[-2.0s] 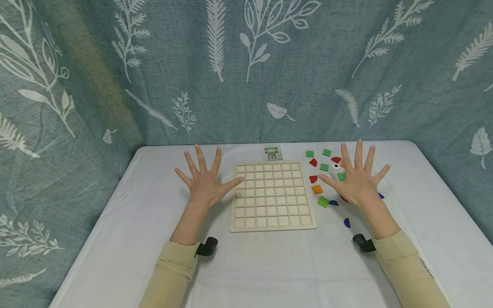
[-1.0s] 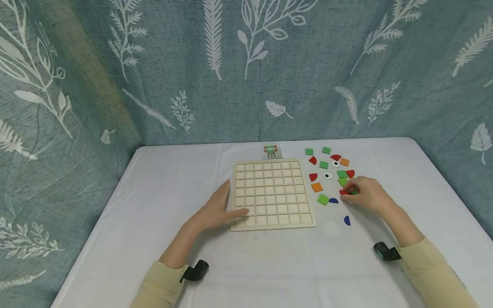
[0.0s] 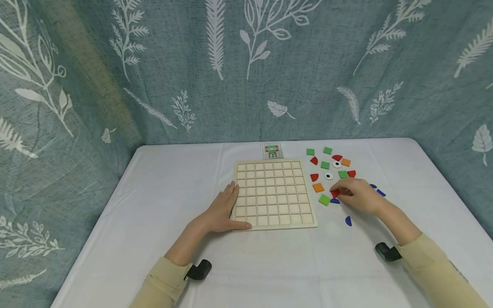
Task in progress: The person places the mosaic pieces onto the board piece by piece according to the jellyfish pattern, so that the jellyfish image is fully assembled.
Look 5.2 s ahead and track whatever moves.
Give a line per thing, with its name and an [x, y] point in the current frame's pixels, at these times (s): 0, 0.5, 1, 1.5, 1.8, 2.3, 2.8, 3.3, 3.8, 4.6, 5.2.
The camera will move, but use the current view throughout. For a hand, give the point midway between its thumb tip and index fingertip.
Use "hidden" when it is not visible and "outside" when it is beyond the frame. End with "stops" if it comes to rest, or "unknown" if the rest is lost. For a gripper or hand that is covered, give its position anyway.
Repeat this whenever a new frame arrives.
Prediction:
red quarter-circle tile: [335, 193] [333, 191] [326, 185] [290, 171] stops
green square tile: [343, 175] [343, 175] [343, 175] [343, 175] [343, 175] [343, 175] [342, 174] [330, 169] [278, 174] stops
green square tile: [325, 165] [325, 165] [325, 165] [325, 165] [325, 165] [325, 165] [325, 165] [325, 165] [325, 165] [325, 166] [275, 173]
right hand: [321, 193] [318, 191] [312, 186] [278, 171] [276, 171] [293, 166] [328, 172] [317, 169] [270, 174] [313, 164] [267, 173]

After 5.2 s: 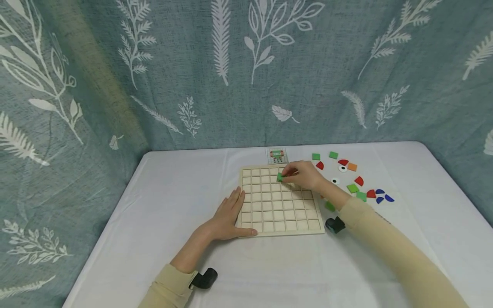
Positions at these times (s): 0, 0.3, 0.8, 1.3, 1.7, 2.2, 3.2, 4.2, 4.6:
green square tile: [316, 157] [316, 157] [316, 157] [315, 157] [310, 159] [268, 180] stops
red quarter-circle tile: [320, 165] [320, 165] [320, 165] [320, 165] [320, 165] [319, 164] [319, 161] [265, 175] [256, 179]
right hand: [272, 177] [265, 180] [278, 169] [305, 156] [299, 158] [260, 180] [303, 162] [257, 176] [247, 179]

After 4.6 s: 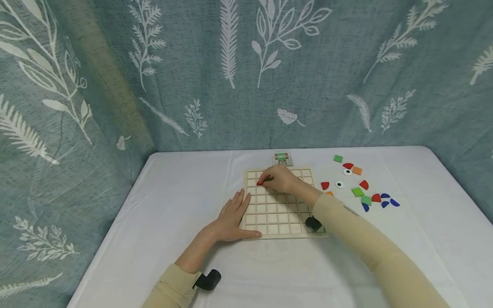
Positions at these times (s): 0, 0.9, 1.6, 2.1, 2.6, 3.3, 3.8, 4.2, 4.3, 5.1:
orange square tile: [330, 193] [330, 193] [329, 196] [328, 194] [301, 190] stops
red quarter-circle tile: [364, 185] [364, 185] [364, 185] [364, 185] [364, 185] [364, 185] [364, 185] [367, 185] [367, 184] [306, 196]
right hand: [250, 183] [315, 175] [317, 193] [314, 193] [289, 189] [292, 188] [347, 180] [352, 184] [351, 184] [293, 196]

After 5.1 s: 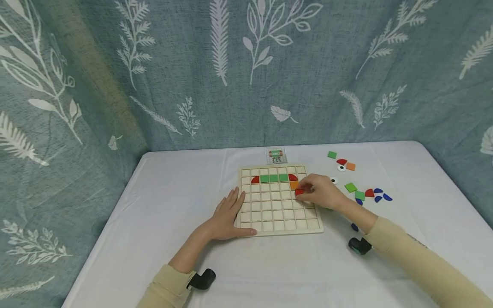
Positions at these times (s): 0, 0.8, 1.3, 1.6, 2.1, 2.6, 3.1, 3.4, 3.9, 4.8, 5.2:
lime green square tile: [350, 187] [350, 187] [350, 187] [350, 187] [348, 186] [345, 185] [295, 190] [286, 194] stops
lime green square tile: [330, 205] [330, 205] [330, 205] [330, 205] [330, 205] [330, 205] [330, 205] [330, 205] [330, 205] [291, 196] [276, 195]
right hand: [287, 193] [284, 193] [284, 192] [285, 192] [322, 179] [332, 185] [289, 191] [277, 195] [311, 198] [286, 198] [268, 196]

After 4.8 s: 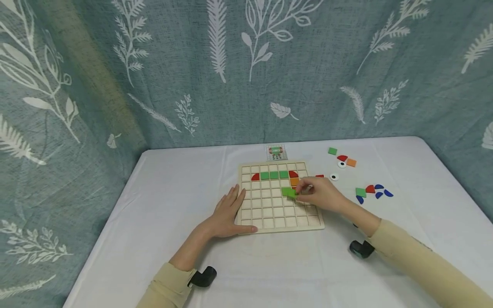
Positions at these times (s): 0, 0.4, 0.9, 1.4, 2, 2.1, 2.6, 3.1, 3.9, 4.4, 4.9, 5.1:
lime green square tile: [291, 193] [276, 192] stops
green square tile: [360, 192] [360, 192] [360, 192] [360, 193] [333, 191] [321, 192] [274, 193] [265, 193] stops
red quarter-circle tile: [320, 176] [320, 176] [320, 176] [320, 176] [320, 176] [320, 176] [320, 176] [320, 176] [318, 180] [320, 183] [285, 186] [263, 194]
right hand: [286, 195] [268, 193] [286, 189] [346, 192] [322, 191] [311, 192] [266, 194] [258, 195] [307, 179] [309, 182] [276, 186] [256, 195]

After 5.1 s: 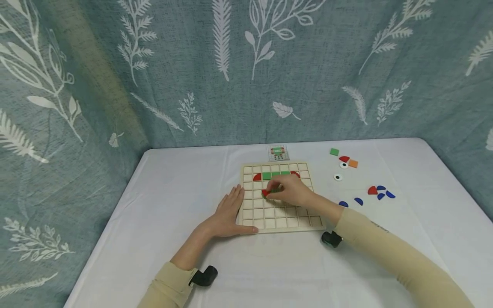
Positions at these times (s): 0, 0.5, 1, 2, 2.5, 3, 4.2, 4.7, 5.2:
orange square tile: [354, 163] [354, 163] [354, 163] [333, 164] [274, 181] [257, 184] stops
round white eye tile: [338, 177] [338, 177] [338, 177] [338, 177] [338, 177] [338, 177] [338, 177] [300, 179] [287, 182]
right hand: [258, 194] [249, 194] [283, 177] [321, 164] [265, 181] [247, 186] [324, 176] [289, 179] [276, 182]

